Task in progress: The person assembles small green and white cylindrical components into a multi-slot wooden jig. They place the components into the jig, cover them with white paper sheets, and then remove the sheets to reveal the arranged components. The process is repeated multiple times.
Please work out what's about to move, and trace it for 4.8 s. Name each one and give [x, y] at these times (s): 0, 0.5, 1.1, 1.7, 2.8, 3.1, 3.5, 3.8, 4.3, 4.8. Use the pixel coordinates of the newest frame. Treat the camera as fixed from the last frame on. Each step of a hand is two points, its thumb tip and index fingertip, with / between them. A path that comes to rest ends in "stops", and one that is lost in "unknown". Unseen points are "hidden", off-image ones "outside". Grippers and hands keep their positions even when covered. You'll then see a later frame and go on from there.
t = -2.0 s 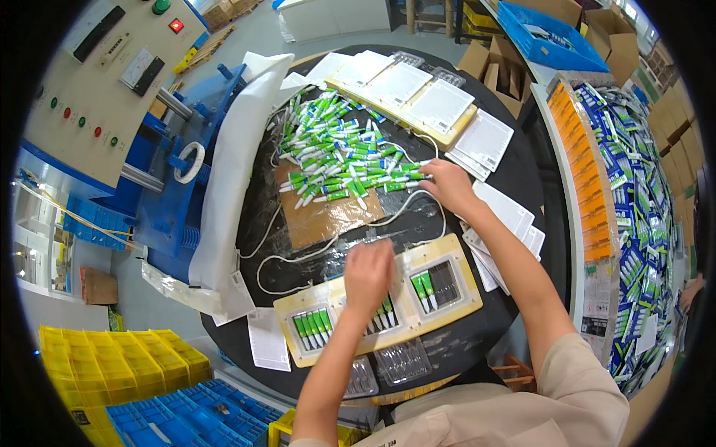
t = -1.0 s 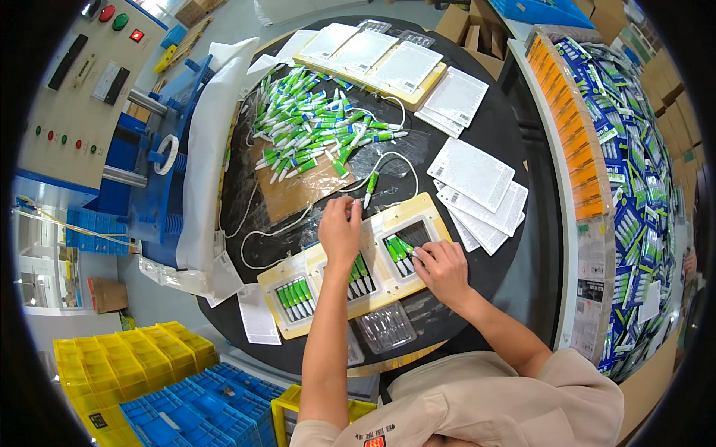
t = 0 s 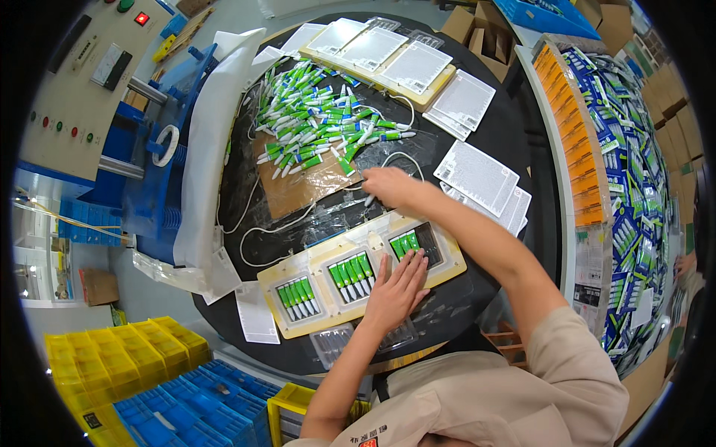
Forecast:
white printed card: [256, 312] [256, 312] [256, 312] [256, 312] [256, 312] [256, 312] [256, 312] [258, 307] [258, 300] [299, 304]
white printed card: [477, 177] [477, 177] [477, 177] [477, 177] [477, 177] [477, 177] [475, 181] [491, 193] [377, 286] [420, 255]
white printed card: hidden hidden hidden hidden hidden hidden [469, 191] [467, 184] [351, 268] [361, 278]
green and white tube: [371, 196] [426, 238] [430, 241] [430, 241] [431, 240] [434, 244] [434, 244] [434, 244] [434, 244] hidden
green and white tube: [397, 135] [397, 135] [393, 134] [440, 202] [421, 240] [418, 247] [418, 247] [418, 247] [418, 247] hidden
left hand: [426, 291]/[423, 258] [427, 285]/[421, 253] [433, 284]/[428, 251] [437, 280]/[432, 249] [426, 277]/[419, 244] [420, 280]/[412, 247] [268, 334]/[247, 309] [271, 338]/[258, 314] [274, 325]/[267, 310] [317, 332]/[308, 314]
right hand: [378, 190]/[377, 188] [441, 262]/[432, 251] [410, 140]/[408, 136] [452, 206]/[448, 196] [433, 259]/[431, 239] [463, 231]/[452, 207] [510, 198]/[497, 182] [517, 208]/[512, 196] [402, 307]/[396, 297] [447, 283]/[437, 266]

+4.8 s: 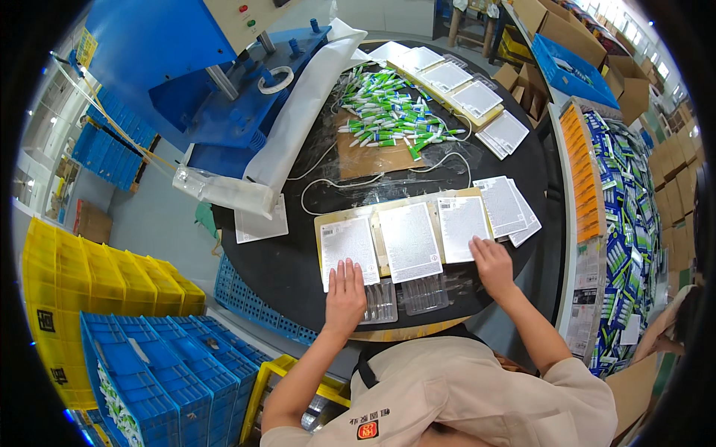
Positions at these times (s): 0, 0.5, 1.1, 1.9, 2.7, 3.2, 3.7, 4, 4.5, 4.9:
white printed card: [463, 228] [462, 231] [463, 230] [454, 232] [444, 229] [444, 229] [444, 229] hidden hidden hidden
white-backed blister pack: [478, 98] [478, 98] [478, 98] [478, 98] [478, 98] [478, 98] [445, 221] [421, 224] [430, 205] [449, 215]
white-backed blister pack: [447, 77] [447, 77] [447, 77] [447, 77] [447, 77] [447, 77] [447, 77] [439, 213] [434, 205] [447, 212]
white-backed blister pack: [420, 59] [420, 59] [420, 59] [420, 59] [420, 59] [420, 59] [420, 59] [420, 59] [420, 59] [445, 210]
left hand: [354, 287]/[352, 266] [356, 291]/[357, 268] [369, 287]/[350, 255] [405, 291]/[388, 257] [305, 329]/[314, 321] [333, 351]/[347, 345] [327, 334]/[344, 323] [267, 303]/[283, 290] [257, 302]/[265, 300] [383, 321]/[382, 312]
right hand: [478, 259]/[474, 241] [479, 259]/[476, 241] [389, 256]/[392, 222] [442, 244]/[447, 214] [534, 202]/[530, 203] [494, 286]/[491, 286] [476, 251]/[465, 234] [445, 265]/[439, 246] [463, 252]/[458, 231] [476, 251]/[472, 234]

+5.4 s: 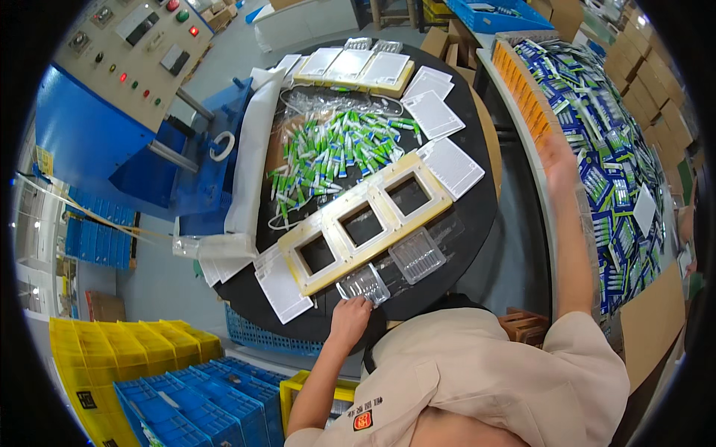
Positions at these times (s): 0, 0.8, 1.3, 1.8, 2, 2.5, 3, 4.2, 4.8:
clear plastic blister tray: [362, 287] [315, 252] stops
clear plastic blister tray: [362, 287] [341, 293] [361, 228] [359, 226] [361, 227] [358, 225] [362, 225] [369, 207] hidden
clear plastic blister tray: [362, 287] [337, 294] [356, 229] [357, 225] [359, 226] [358, 220] [405, 193] hidden hidden
left hand: [367, 310]/[367, 309] [332, 258]/[328, 256] [326, 270]/[324, 263] [370, 268]/[361, 255] [379, 267]/[366, 251] [379, 256]/[368, 245] [379, 250]/[374, 245] [394, 216]/[385, 213] [386, 201]/[380, 199]
right hand: [544, 147]/[538, 143] [360, 297]/[344, 277] [390, 235]/[375, 225] [370, 252]/[367, 243] [374, 240]/[374, 236] [371, 235]/[372, 229] [423, 213]/[425, 210] [393, 185]/[393, 177] [398, 162]/[394, 165]

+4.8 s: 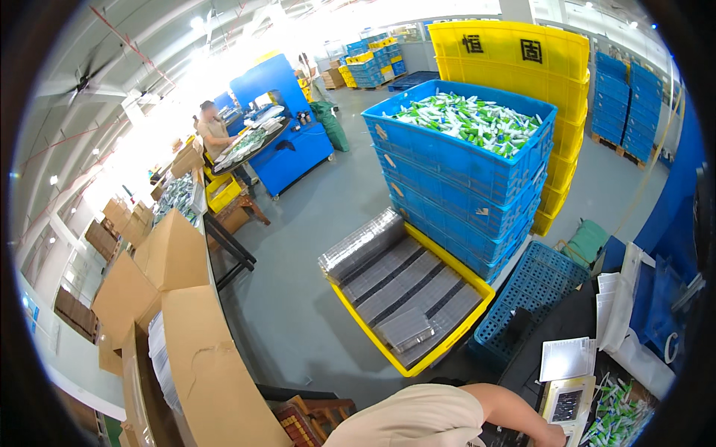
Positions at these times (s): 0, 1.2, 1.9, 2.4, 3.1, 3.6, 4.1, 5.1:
green and white tube: hidden [604, 401] [567, 406] [565, 397] [573, 390] stops
green and white tube: hidden [615, 373] [594, 384] [573, 379] [572, 397] stops
green and white tube: hidden hidden hidden hidden hidden hidden [586, 421] [566, 412]
left hand: outside [606, 374]/[608, 370] [590, 379]/[591, 379] [560, 379]/[572, 371] [552, 396]/[564, 392] [554, 395]/[565, 390] [585, 400]/[595, 398] [568, 381]/[578, 377]
right hand: outside [603, 403]/[602, 407] [555, 410]/[566, 407] [581, 417]/[588, 419] [556, 422]/[567, 415] [548, 409]/[561, 403] [581, 428]/[584, 430] [550, 420]/[562, 414]

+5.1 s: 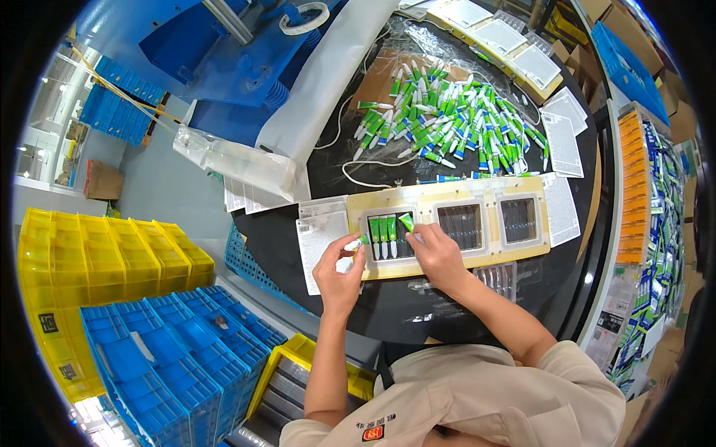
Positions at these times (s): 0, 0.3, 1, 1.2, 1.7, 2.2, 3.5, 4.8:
green and white tube: [356, 242] [362, 251] [405, 228] [408, 235] [407, 231] hidden [410, 233] [410, 233]
green and white tube: hidden hidden [456, 199] [458, 223] [455, 227] [442, 228] [437, 221] [447, 227]
left hand: [361, 250]/[355, 236] [366, 258]/[360, 245] [408, 258]/[408, 237] [413, 261]/[403, 234] [411, 258]/[403, 231] [415, 218]/[407, 195] [453, 248]/[449, 228] [437, 236]/[438, 218]
right hand: [418, 247]/[411, 233] [399, 252]/[402, 234] [464, 207]/[465, 196] [466, 235]/[468, 224] [456, 237]/[459, 225] [464, 172]/[467, 173] [466, 236]/[459, 221] [466, 237]/[470, 228]

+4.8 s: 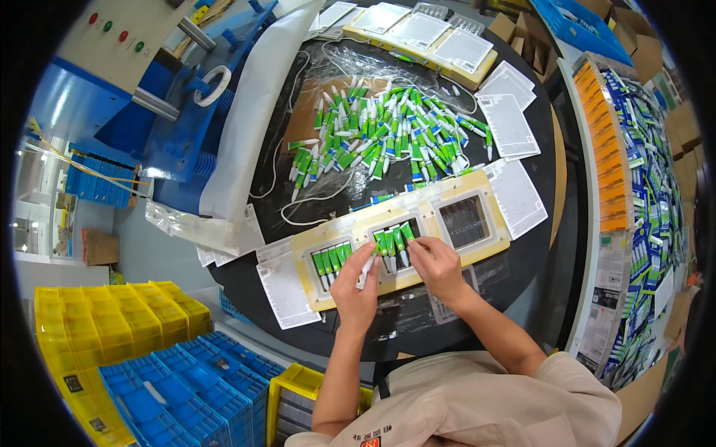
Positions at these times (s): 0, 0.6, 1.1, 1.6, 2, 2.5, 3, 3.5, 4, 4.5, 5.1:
green and white tube: [366, 270] [415, 232] [413, 235] [418, 237] [418, 237] [418, 237] [418, 237] [418, 237] [418, 237] [418, 237] hidden
green and white tube: hidden hidden hidden hidden hidden [416, 143] [456, 223] [441, 217] [441, 217] [441, 217] hidden
green and white tube: hidden hidden hidden hidden [363, 150] [354, 171] [440, 284] [450, 219] [452, 222] stops
green and white tube: hidden hidden hidden hidden hidden hidden hidden hidden [439, 163] [472, 204] [460, 222]
left hand: [376, 259]/[371, 242] [426, 256]/[424, 237] [413, 270]/[394, 242] [388, 174]/[377, 168] [375, 164]/[362, 161] [358, 171]/[354, 169] [440, 280]/[430, 256] [449, 235]/[447, 221] [457, 243]/[447, 223] [455, 249]/[447, 225] [444, 224]/[437, 206]
right hand: [412, 252]/[413, 242] [452, 248]/[449, 237] [417, 247]/[413, 235] [408, 149]/[425, 150] [434, 155]/[442, 155] [419, 146]/[424, 139] [462, 239]/[458, 224] [462, 190]/[466, 184] [436, 165]/[449, 163] [483, 213]/[483, 204] [463, 188]/[466, 184]

